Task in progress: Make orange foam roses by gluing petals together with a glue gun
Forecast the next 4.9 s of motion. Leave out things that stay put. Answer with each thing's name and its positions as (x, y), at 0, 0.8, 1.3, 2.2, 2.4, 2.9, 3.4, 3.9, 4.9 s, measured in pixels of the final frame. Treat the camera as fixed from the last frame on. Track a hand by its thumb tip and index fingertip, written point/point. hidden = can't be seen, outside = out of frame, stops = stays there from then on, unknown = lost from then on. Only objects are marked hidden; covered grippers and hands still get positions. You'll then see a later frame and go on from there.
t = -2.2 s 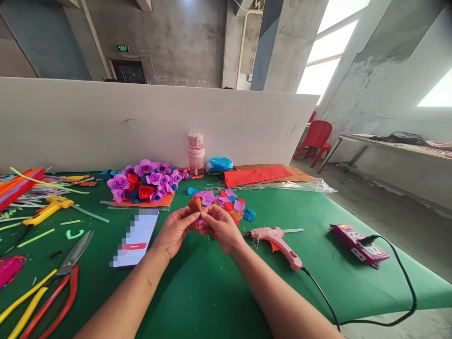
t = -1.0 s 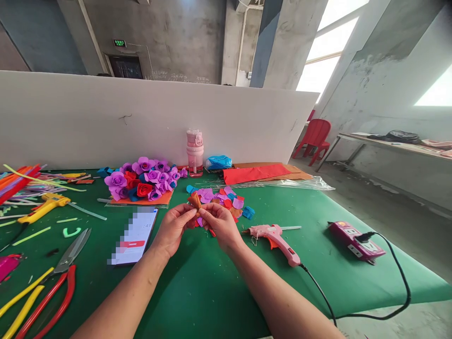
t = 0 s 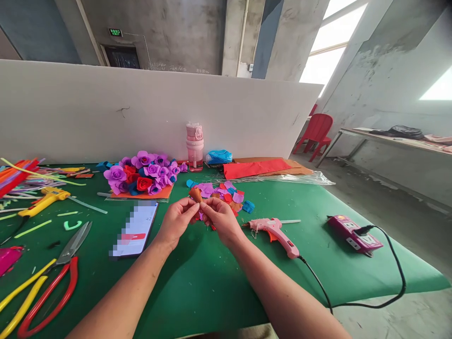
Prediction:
pink hot glue gun: (273, 228) (273, 228) (273, 228) (273, 228) (273, 228) (273, 228) (273, 228) (275, 228) (234, 201)
left hand: (203, 204)/(200, 212) (196, 200)/(195, 203) (198, 202)/(200, 204) (203, 205)/(203, 203) (199, 202)/(197, 201) (201, 204)/(199, 201) (207, 208)/(204, 207) (210, 210)/(206, 209) (204, 208)/(204, 210)
right hand: (199, 201)/(203, 207) (202, 200)/(204, 204) (200, 202)/(201, 209) (199, 206)/(202, 206) (202, 201)/(205, 202) (211, 196)/(211, 194) (234, 199)/(232, 204) (285, 238)/(288, 239) (234, 212)/(239, 222)

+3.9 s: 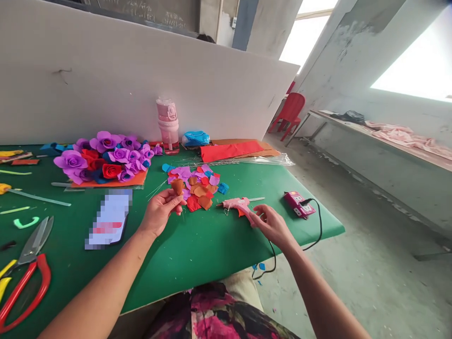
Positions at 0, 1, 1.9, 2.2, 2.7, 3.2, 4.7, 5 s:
pink hot glue gun: (242, 206) (207, 189) stops
right hand: (249, 214)/(252, 214) (206, 201)/(211, 207) stops

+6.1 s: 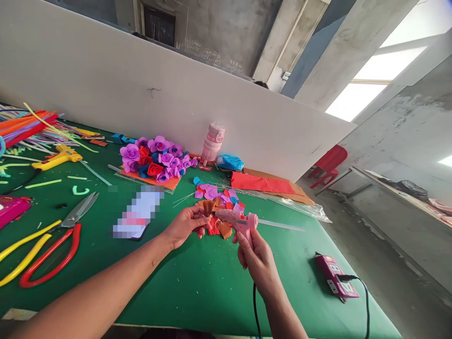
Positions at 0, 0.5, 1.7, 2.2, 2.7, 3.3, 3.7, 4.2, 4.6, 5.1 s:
orange foam rose bud on wire stem: (208, 206) (208, 206) (205, 205) (202, 198) (195, 190) (172, 172) (177, 171) (203, 192) (212, 209) (211, 208)
pink hot glue gun: (241, 221) (242, 223) (270, 233) (278, 249) (282, 249) stops
orange foam petal: hidden hidden hidden hidden hidden hidden (223, 215) (227, 227) (215, 235) (217, 223)
left hand: (213, 219)/(210, 218) (213, 219)/(210, 217) (212, 214)/(210, 213) (208, 210)/(206, 208) (201, 204)/(203, 201) (179, 184)/(177, 187) (184, 187)/(183, 188) (207, 207)/(202, 208) (215, 225)/(205, 233) (214, 232)/(211, 229)
right hand: (240, 232)/(238, 243) (241, 236)/(239, 245) (271, 241)/(259, 247) (276, 253)/(268, 261) (283, 250)/(285, 258) (242, 212)/(237, 216) (229, 224)/(230, 226) (221, 231)/(226, 232) (218, 234)/(218, 240) (217, 223)/(217, 230)

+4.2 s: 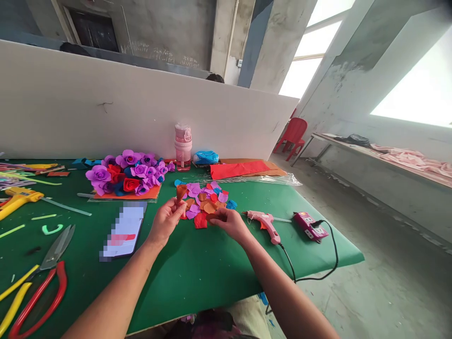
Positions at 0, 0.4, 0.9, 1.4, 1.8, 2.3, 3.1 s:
orange foam rose bud on wire stem: (182, 193) (193, 205) (192, 204) (189, 202) (189, 202) (186, 203) (192, 208)
orange foam petal: (213, 218) (202, 227) (202, 216) (200, 213) (199, 214) (208, 208) (224, 223)
left hand: (188, 205)/(186, 208) (199, 218)/(194, 228) (200, 224)/(198, 224) (198, 218)/(194, 221) (199, 218)/(195, 222) (192, 219)/(187, 219) (185, 221)/(191, 215)
right hand: (209, 222)/(214, 222) (204, 225)/(207, 230) (201, 216)/(204, 222) (200, 214)/(201, 218) (196, 223)/(198, 215) (210, 208)/(212, 212) (223, 230)/(225, 227)

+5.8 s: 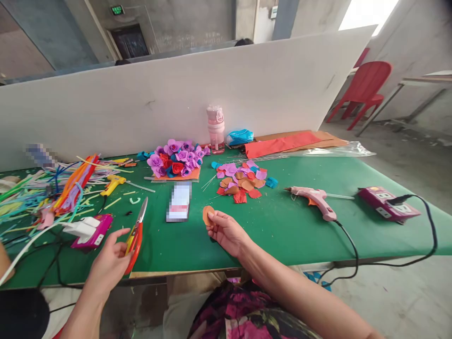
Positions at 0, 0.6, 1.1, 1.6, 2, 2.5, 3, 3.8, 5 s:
scissors with red and yellow handles: (137, 226) (191, 250) (197, 253) (198, 253) (196, 251) (193, 249) (194, 241) (142, 228) (140, 224)
orange foam petal: (208, 215) (211, 207) (211, 207) (211, 208) (211, 207) (209, 208) (205, 210) (212, 211) (231, 212)
left hand: (142, 248)/(133, 230) (192, 279)/(204, 266) (196, 282)/(208, 271) (198, 282)/(205, 288) (198, 279)/(205, 284) (192, 278)/(197, 280) (200, 265)/(197, 261) (142, 243)/(137, 236) (230, 216)/(229, 230)
right hand: (208, 212)/(211, 217) (211, 207)/(211, 207) (212, 207)/(212, 207) (212, 207)/(212, 207) (211, 207)/(217, 215) (211, 208)/(215, 215) (207, 210)/(209, 218) (211, 212)/(217, 219) (230, 218)/(239, 225)

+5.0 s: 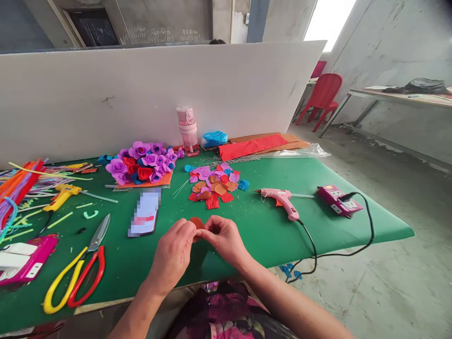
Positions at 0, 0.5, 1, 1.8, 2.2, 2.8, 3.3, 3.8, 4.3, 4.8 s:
orange foam rose bud on wire stem: (199, 186) (199, 186) (199, 186) (196, 179) (189, 169) (157, 161) (166, 166) (158, 165) (181, 170) (189, 174)
orange foam petal: (196, 225) (217, 214) (232, 207) (232, 207) (230, 204) (220, 155) (190, 187) (198, 179) (204, 173) (196, 182)
right hand: (195, 231)/(206, 237) (217, 217)/(224, 223) (238, 194)/(234, 195) (233, 190)/(232, 193) (237, 206)/(235, 209) (225, 154)/(230, 159) (196, 186)/(196, 188) (205, 177)/(209, 182) (213, 171)/(213, 176) (205, 175)/(206, 179)

